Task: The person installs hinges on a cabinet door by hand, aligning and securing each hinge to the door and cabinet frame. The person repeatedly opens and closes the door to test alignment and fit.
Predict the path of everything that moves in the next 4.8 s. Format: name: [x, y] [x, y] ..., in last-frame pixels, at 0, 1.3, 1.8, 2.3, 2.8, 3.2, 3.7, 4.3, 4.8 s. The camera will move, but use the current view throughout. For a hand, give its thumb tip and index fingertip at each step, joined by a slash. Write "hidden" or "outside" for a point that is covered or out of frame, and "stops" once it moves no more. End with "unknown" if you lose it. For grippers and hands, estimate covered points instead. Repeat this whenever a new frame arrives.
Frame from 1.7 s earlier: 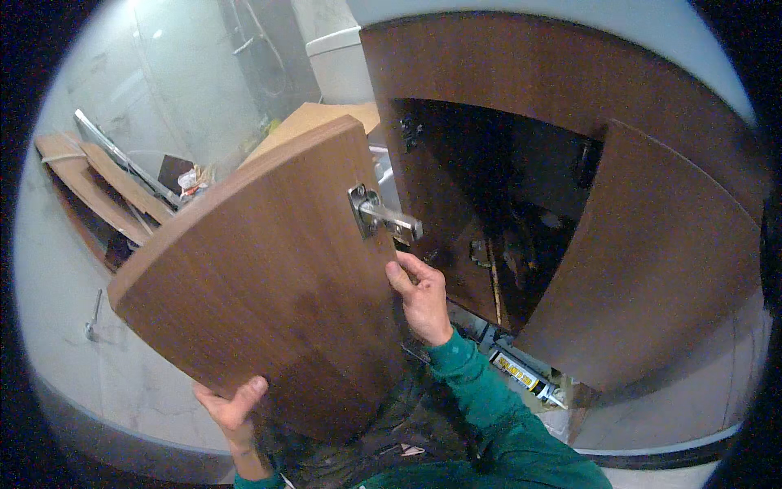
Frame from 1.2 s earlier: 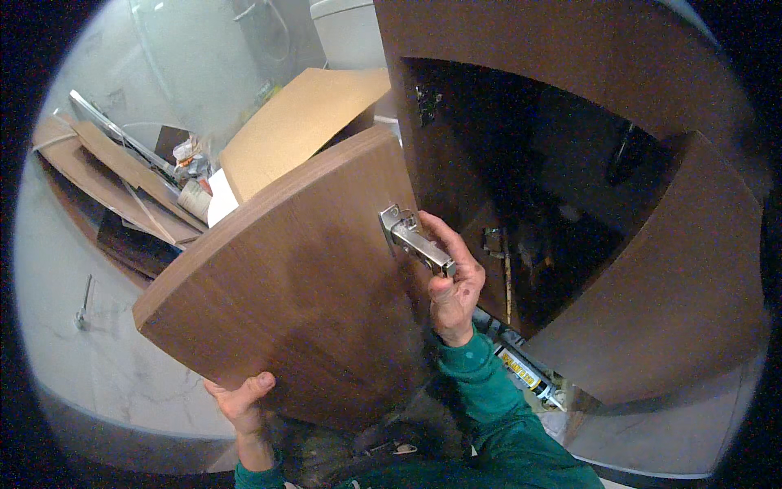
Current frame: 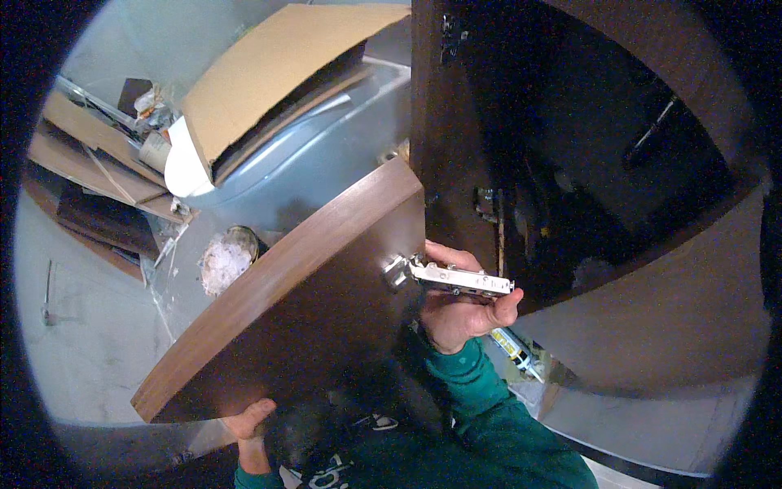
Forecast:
brown wooden cabinet door with metal hinges: [305, 312] [299, 343] [297, 346] [276, 282] [262, 195] [265, 168] [259, 165] [263, 127] [262, 145]
left hand: [269, 400]/[237, 362] [274, 401]/[253, 378] [277, 406]/[256, 388] [242, 381]/[208, 345] [215, 326]/[156, 274] [219, 312]/[158, 267] [218, 302]/[166, 254] [208, 271]/[159, 221] [220, 293]/[158, 252]
right hand: [528, 297]/[423, 246] [451, 281]/[425, 265] [415, 332]/[436, 245] [409, 235]/[454, 175] [407, 123]/[436, 89] [413, 100]/[435, 76] [420, 97]/[429, 76] [420, 78]/[450, 67] [414, 78]/[445, 69]

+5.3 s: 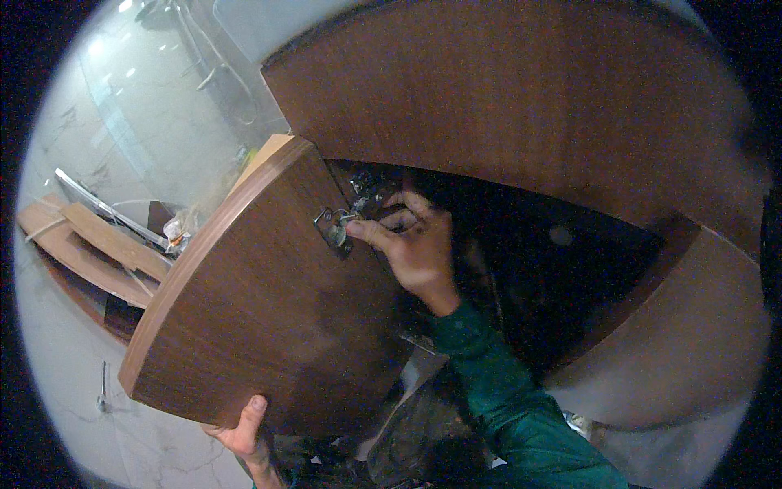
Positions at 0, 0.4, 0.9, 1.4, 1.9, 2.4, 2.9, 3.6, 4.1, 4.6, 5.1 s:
brown wooden cabinet door with metal hinges: [263, 303] [266, 299] [257, 309] [246, 331] [243, 351] [248, 361] [249, 363] [238, 352] [234, 327] [256, 357] [238, 349]
left hand: [253, 404]/[210, 373] [252, 393]/[218, 369] [246, 398]/[230, 385] [241, 415]/[206, 391] [246, 435]/[219, 414] [244, 438]/[219, 422] [258, 438]/[212, 415] [234, 424]/[225, 419] [231, 413]/[204, 393] [242, 424]/[232, 420] [233, 439]/[210, 420]
right hand: [352, 226]/[375, 214] [354, 222]/[375, 208] [385, 185]/[387, 190] [383, 219]/[384, 202] [383, 225]/[384, 211] [392, 208]/[396, 209] [382, 200]/[403, 233] [384, 169]/[396, 148] [378, 140]/[389, 124] [389, 169]/[408, 153] [375, 154]/[391, 135]

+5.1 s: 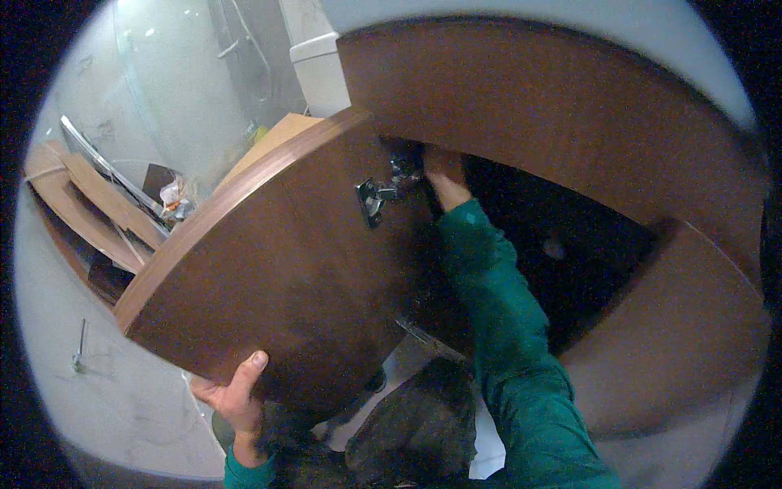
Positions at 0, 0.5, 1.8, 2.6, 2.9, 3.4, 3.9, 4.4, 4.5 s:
brown wooden cabinet door with metal hinges: [279, 267] [296, 271] [290, 271] [288, 282] [274, 267] [265, 269] [265, 266] [267, 274] [267, 276]
left hand: [255, 360]/[232, 339] [266, 346]/[246, 330] [266, 339]/[251, 327] [253, 330]/[239, 320] [244, 323]/[239, 322] [238, 330]/[229, 320] [229, 327]/[221, 318] [242, 333]/[231, 320] [247, 335]/[235, 320]
right hand: [414, 131]/[426, 120] [428, 125]/[441, 116] [414, 130]/[430, 123] [434, 310]/[445, 287] [420, 330]/[417, 317] [427, 312]/[414, 317] [408, 292]/[408, 306] [414, 294]/[413, 297] [415, 291]/[415, 294]

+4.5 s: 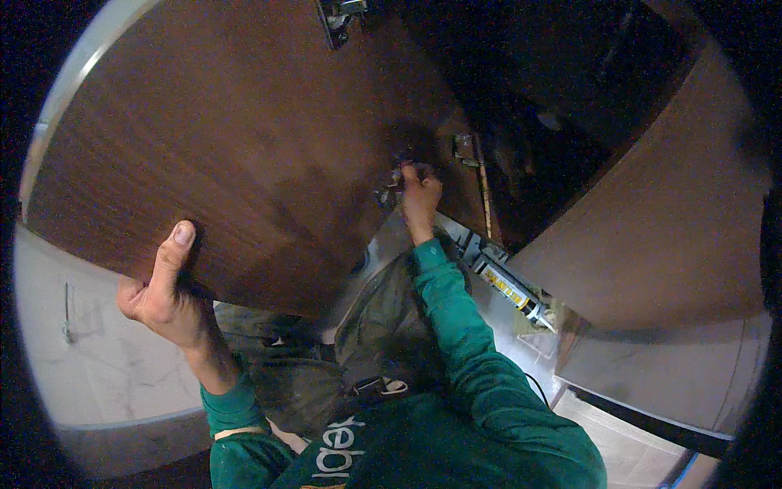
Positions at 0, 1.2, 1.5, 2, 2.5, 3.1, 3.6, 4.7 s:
brown wooden cabinet door with metal hinges: [222, 159] [241, 171] [240, 173] [234, 177] [235, 132] [241, 177] [241, 182] [230, 176]
left hand: [188, 230]/[172, 215] [196, 235]/[184, 218] [187, 260]/[174, 246] [191, 257]/[176, 239] [229, 248]/[196, 236] [265, 281]/[264, 272] [279, 285]/[247, 267] [250, 300]/[235, 287]
right hand: [404, 165]/[404, 168] [419, 156]/[417, 157] [411, 160]/[420, 155] [414, 162]/[417, 156] [421, 155]/[421, 153] [419, 149]/[411, 158] [417, 153]/[429, 155] [437, 107]/[438, 102]

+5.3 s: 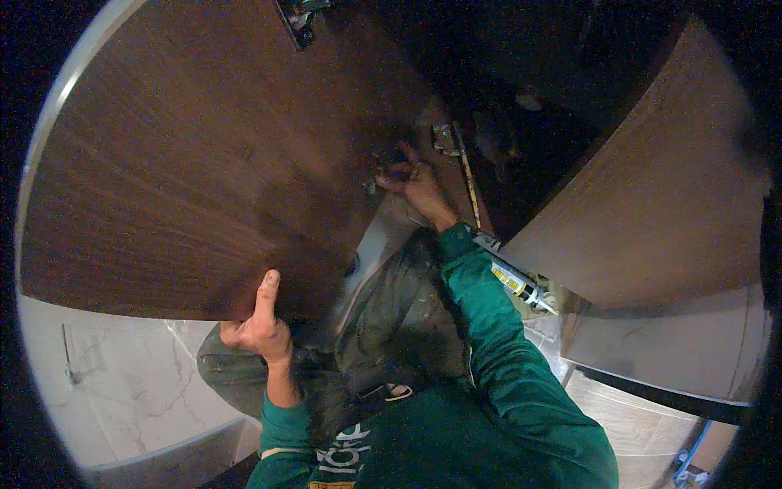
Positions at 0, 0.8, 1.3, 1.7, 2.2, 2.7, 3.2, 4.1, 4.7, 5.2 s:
brown wooden cabinet door with metal hinges: [210, 169] [200, 196] [203, 172] [205, 153] [218, 148] [214, 148] [206, 162] [197, 158] [202, 196] [201, 232]
left hand: [268, 277]/[257, 274] [299, 308]/[281, 299] [291, 279]/[275, 264] [282, 273]/[272, 269] [286, 273]/[275, 270] [278, 273]/[267, 265] [246, 268]/[222, 255] [208, 264]/[177, 248] [211, 325]/[178, 315] [194, 346]/[172, 332]
right hand: [378, 182]/[399, 144] [371, 183]/[395, 145] [378, 182]/[392, 146] [416, 117]/[436, 108] [394, 144]/[410, 134] [394, 152]/[401, 140] [397, 152]/[400, 139] [398, 136]/[397, 140] [402, 146]/[399, 149] [407, 201]/[410, 202]

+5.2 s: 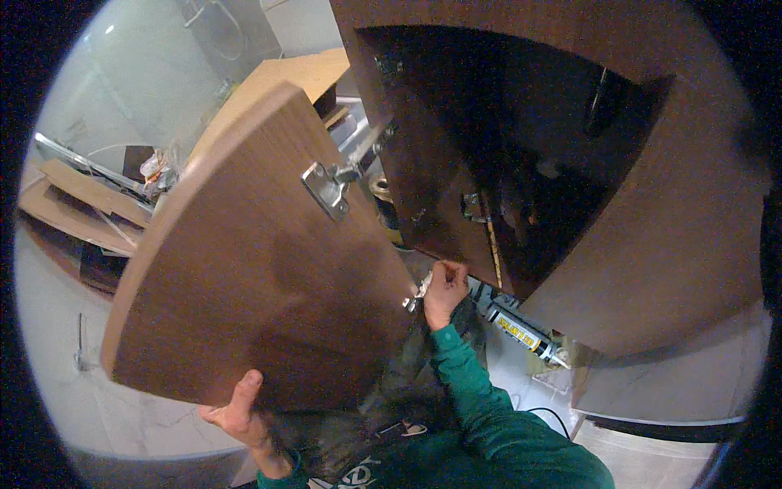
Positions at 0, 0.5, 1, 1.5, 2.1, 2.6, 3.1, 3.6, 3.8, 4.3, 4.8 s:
brown wooden cabinet door with metal hinges: [257, 275] [295, 286] [276, 274] [270, 274] [271, 274] [273, 267] [273, 261] [272, 258] [273, 258] [274, 270] [365, 232]
left hand: [247, 376]/[224, 360] [280, 365]/[255, 349] [259, 360]/[237, 344] [264, 366]/[223, 337] [265, 363]/[235, 346] [259, 366]/[221, 339] [262, 362]/[213, 334] [259, 359]/[226, 336] [259, 357]/[218, 341] [276, 364]/[240, 345] [285, 305]/[261, 291]
right hand: [438, 266]/[441, 266] [445, 239]/[456, 208] [415, 203]/[442, 145] [402, 197]/[447, 133] [401, 187]/[445, 134] [402, 188]/[447, 133] [399, 187]/[445, 146] [400, 187]/[447, 131] [400, 185]/[445, 128] [396, 175]/[429, 131] [385, 132]/[431, 102]

